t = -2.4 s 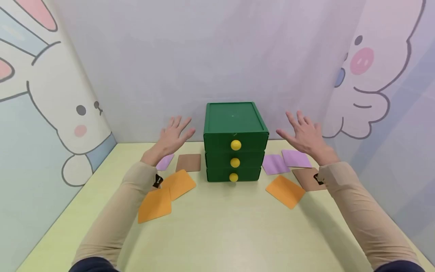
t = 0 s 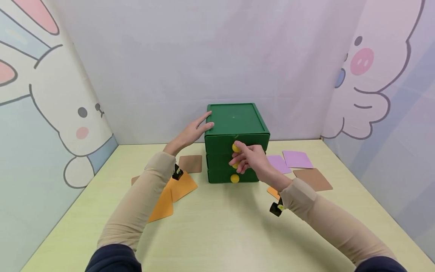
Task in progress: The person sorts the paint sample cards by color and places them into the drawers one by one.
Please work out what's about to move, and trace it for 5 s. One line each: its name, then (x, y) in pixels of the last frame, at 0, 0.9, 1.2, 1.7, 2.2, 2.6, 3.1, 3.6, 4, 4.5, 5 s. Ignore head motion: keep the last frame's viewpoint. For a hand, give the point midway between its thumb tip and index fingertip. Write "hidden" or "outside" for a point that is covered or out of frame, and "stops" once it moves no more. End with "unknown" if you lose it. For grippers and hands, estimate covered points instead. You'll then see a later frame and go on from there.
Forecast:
green top drawer with yellow knob: (237, 144) (239, 149) (239, 152) (240, 157) (240, 161) (241, 164) (241, 168) stops
right hand: (234, 151) (236, 159) (236, 161) (238, 167) (238, 173) (238, 178) (240, 186) (241, 189) (243, 192) (298, 156) (286, 193)

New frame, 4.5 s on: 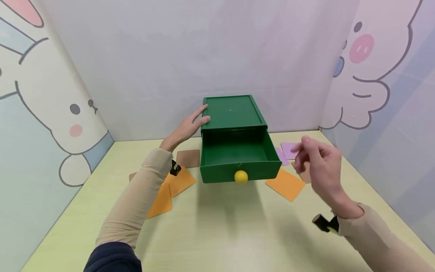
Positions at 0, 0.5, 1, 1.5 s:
right hand: (296, 150) (284, 187) (283, 186) (283, 183)

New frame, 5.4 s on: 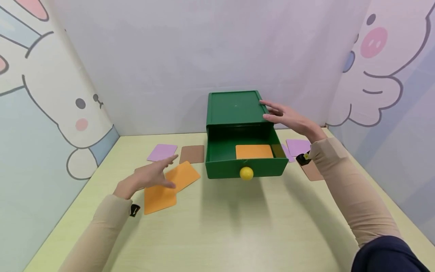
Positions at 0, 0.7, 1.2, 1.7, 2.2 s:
orange paint sample card: (160, 197) (162, 196) (166, 184) (172, 160) (189, 142)
left hand: (175, 171) (168, 194) (168, 183) (174, 158) (191, 142)

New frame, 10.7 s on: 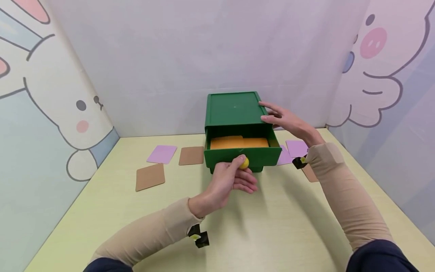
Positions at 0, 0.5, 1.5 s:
green top drawer with yellow knob: (243, 153) (241, 147) (238, 135)
left hand: (250, 166) (248, 155) (245, 140)

